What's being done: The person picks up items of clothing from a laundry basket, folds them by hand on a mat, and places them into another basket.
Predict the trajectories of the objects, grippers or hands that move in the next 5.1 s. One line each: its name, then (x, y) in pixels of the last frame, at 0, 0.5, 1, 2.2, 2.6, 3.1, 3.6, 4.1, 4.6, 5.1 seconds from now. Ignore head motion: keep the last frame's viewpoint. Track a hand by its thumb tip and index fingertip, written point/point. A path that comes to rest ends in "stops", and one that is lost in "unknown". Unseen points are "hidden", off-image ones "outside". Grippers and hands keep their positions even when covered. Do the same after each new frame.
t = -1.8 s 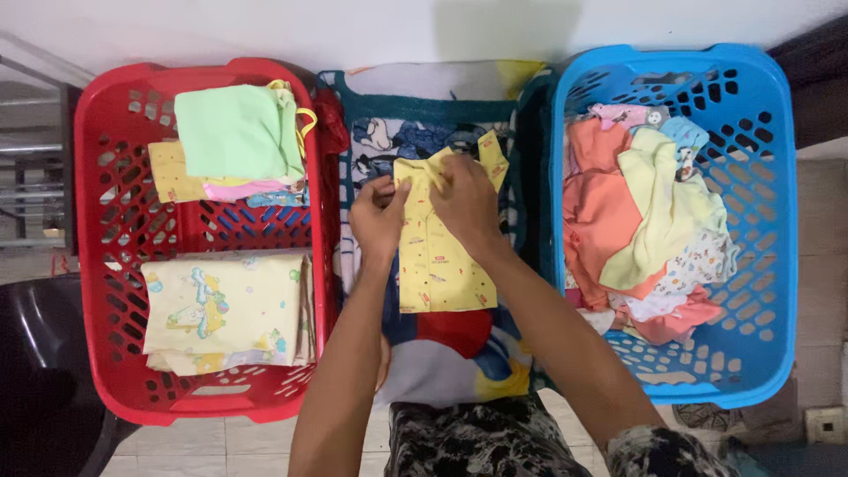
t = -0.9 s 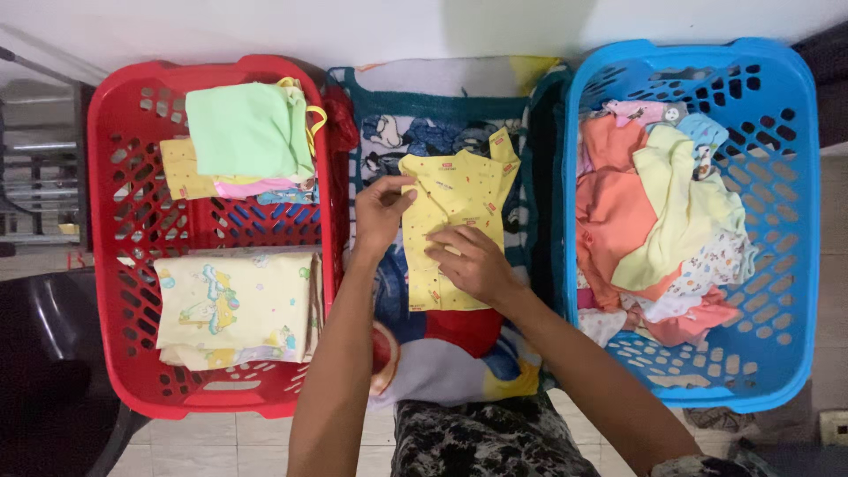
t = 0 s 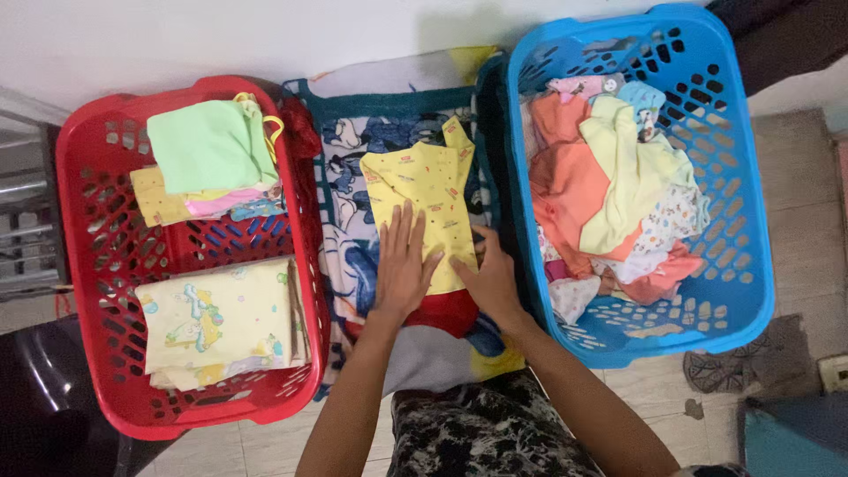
left hand: (441, 251)/(420, 211) (477, 190)/(465, 144) (424, 164)/(406, 145) (381, 172)/(367, 146) (412, 200)/(412, 204) (419, 206)/(432, 202) (401, 222)/(406, 230) (421, 237)/(405, 225) (427, 244)/(412, 227) (421, 249)/(407, 211)
right hand: (454, 259)/(472, 229) (451, 266)/(466, 247) (449, 284)/(442, 263) (433, 294)/(421, 277) (440, 274)/(444, 262) (423, 233)/(432, 194) (433, 209)/(429, 205) (437, 241)/(438, 243) (424, 175)/(435, 165) (422, 166)/(418, 151)

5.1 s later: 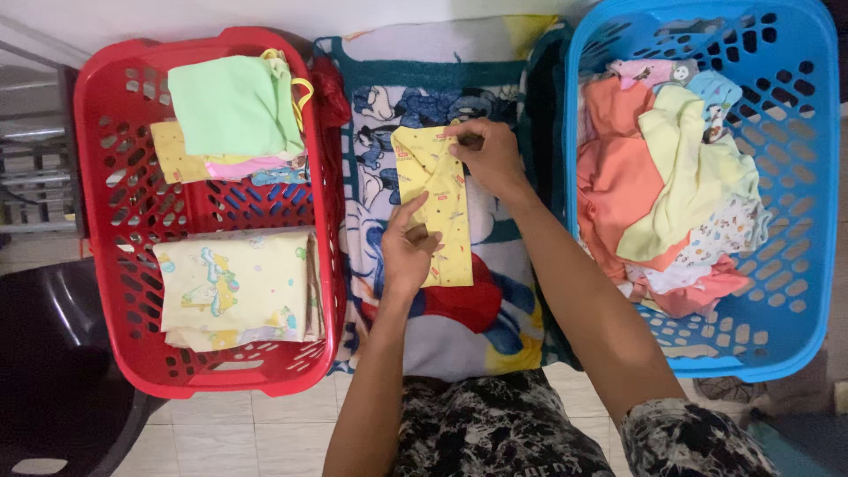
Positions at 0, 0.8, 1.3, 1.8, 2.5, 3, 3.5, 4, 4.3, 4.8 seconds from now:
yellow patterned baby shirt: (433, 205) (433, 207) (434, 207) (434, 202) (428, 166) (430, 168) (423, 206) (382, 326) (311, 325) (159, 232)
left hand: (440, 236)/(429, 195) (429, 224)/(425, 194) (430, 227)/(428, 195) (430, 221)/(430, 197) (408, 194)/(400, 180) (420, 179)/(407, 172) (413, 246)/(413, 235) (343, 371)/(319, 316) (311, 351)/(312, 325) (168, 241)/(162, 227)
right hand: (449, 148)/(447, 132) (457, 229)/(449, 183) (447, 191)/(451, 138) (439, 301)/(435, 277) (420, 129)/(422, 128) (417, 147)/(423, 137) (492, 198)/(439, 208) (401, 292)/(389, 276) (329, 302)/(316, 285) (254, 239)/(254, 216)

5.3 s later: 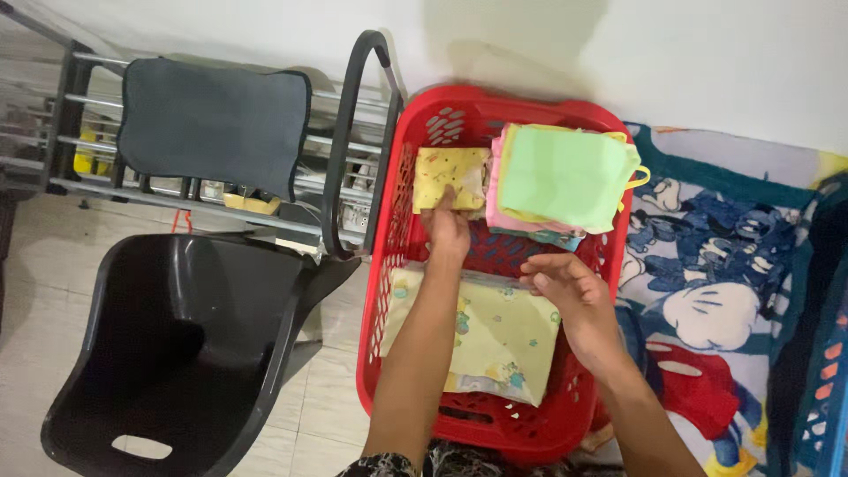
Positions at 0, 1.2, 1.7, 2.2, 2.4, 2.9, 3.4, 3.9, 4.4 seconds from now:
yellow patterned baby shirt: (450, 179) (453, 167) (432, 164) stops
left hand: (452, 187)/(438, 176) (455, 193)/(455, 189) (711, 391)/(700, 355) outside outside outside outside outside outside
right hand: (540, 279)/(534, 264) (531, 292)/(528, 278) (807, 475)/(800, 448) outside outside outside outside outside outside

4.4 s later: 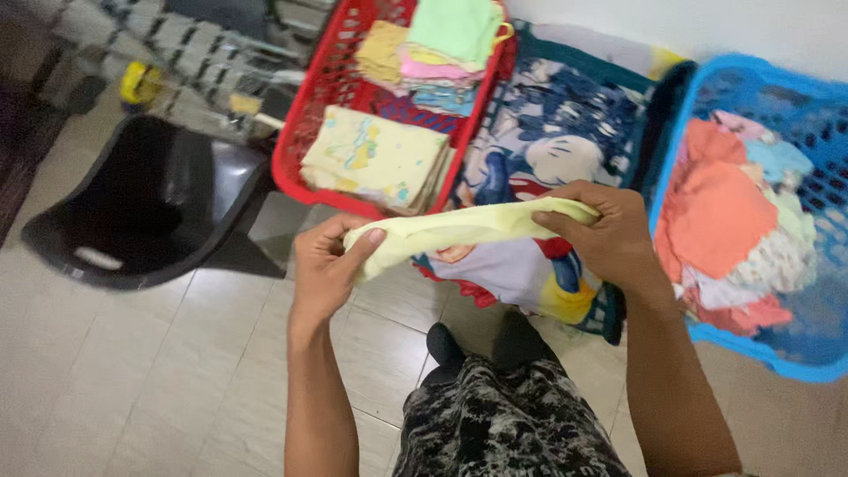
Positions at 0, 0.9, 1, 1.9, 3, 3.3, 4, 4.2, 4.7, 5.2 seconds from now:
pale yellow baby shirt: (466, 228) (571, 89) (565, 106) (556, 121) (540, 151) (549, 153) (558, 156) (561, 151) (560, 154) (554, 149)
left hand: (379, 233)/(379, 229) (510, 58)/(517, 44) (503, 80)/(504, 69) (498, 157)/(497, 148) (494, 190)/(475, 172) (503, 200)/(522, 183) (513, 210)/(536, 189) (513, 210)/(529, 187) (534, 204)/(531, 169) (551, 205)/(549, 162)
right hand: (544, 216)/(545, 203) (675, 77)/(679, 71) (659, 111)/(664, 102) (581, 177)/(583, 163) (538, 147)/(545, 139) (505, 102)/(524, 95) (548, 90)/(560, 78) (557, 89)/(569, 65) (585, 183)/(611, 160) (568, 183)/(576, 181)

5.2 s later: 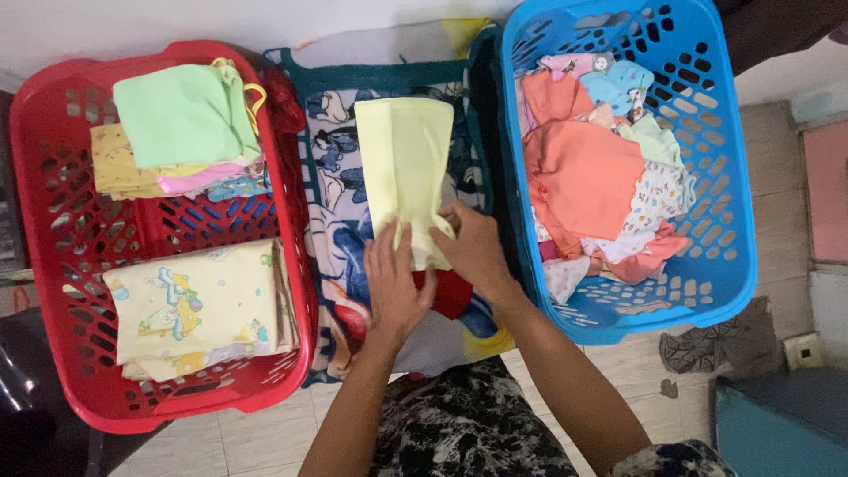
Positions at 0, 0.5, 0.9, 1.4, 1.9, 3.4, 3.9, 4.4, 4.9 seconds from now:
left hand: (430, 262)/(403, 222) (422, 246)/(402, 208) (408, 250)/(387, 222) (397, 248)/(364, 226) (409, 249)/(395, 221) (393, 253)/(372, 230) (414, 253)/(399, 225) (382, 234)/(375, 225) (408, 252)/(402, 229)
right hand: (437, 228)/(445, 216) (438, 146)/(459, 127) (398, 112)/(411, 90) (410, 124)/(412, 111) (422, 237)/(424, 215) (425, 231)/(438, 227) (423, 228)/(431, 225) (397, 245)/(394, 242) (413, 149)/(420, 122)

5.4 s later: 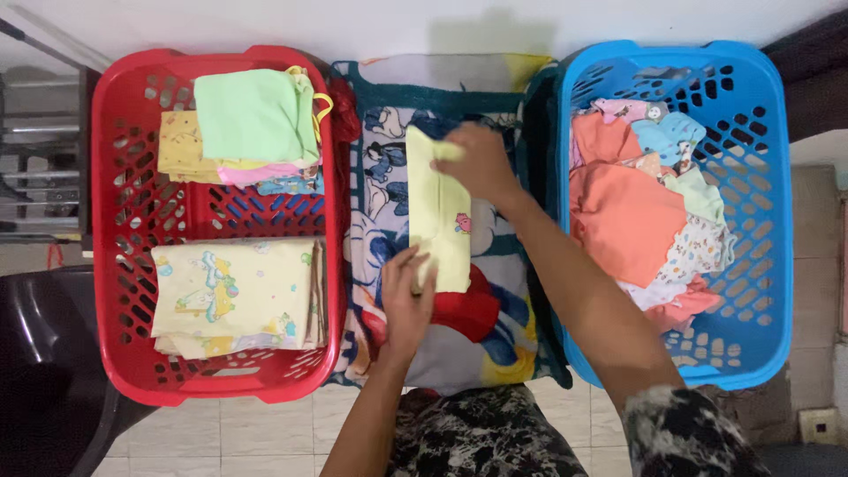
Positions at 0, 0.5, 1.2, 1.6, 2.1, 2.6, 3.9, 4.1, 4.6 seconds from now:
pale yellow baby shirt: (439, 212) (435, 251) (427, 258) (260, 379) (136, 324) (176, 160) (178, 145) stops
left hand: (433, 273)/(429, 257) (419, 263)/(399, 241) (386, 347)/(366, 323) (294, 351)/(298, 323) (180, 311)/(169, 298) (219, 175)/(198, 162) (342, 265)/(330, 237) (482, 326)/(480, 299) (687, 394)/(704, 368)
right hand: (435, 169)/(444, 151) (454, 289)/(446, 282) (425, 256)/(434, 243) (303, 395)/(291, 377) (251, 337)/(246, 325) (222, 251)/(224, 239) (332, 302)/(337, 290) (495, 370)/(505, 362) (704, 451)/(708, 446)

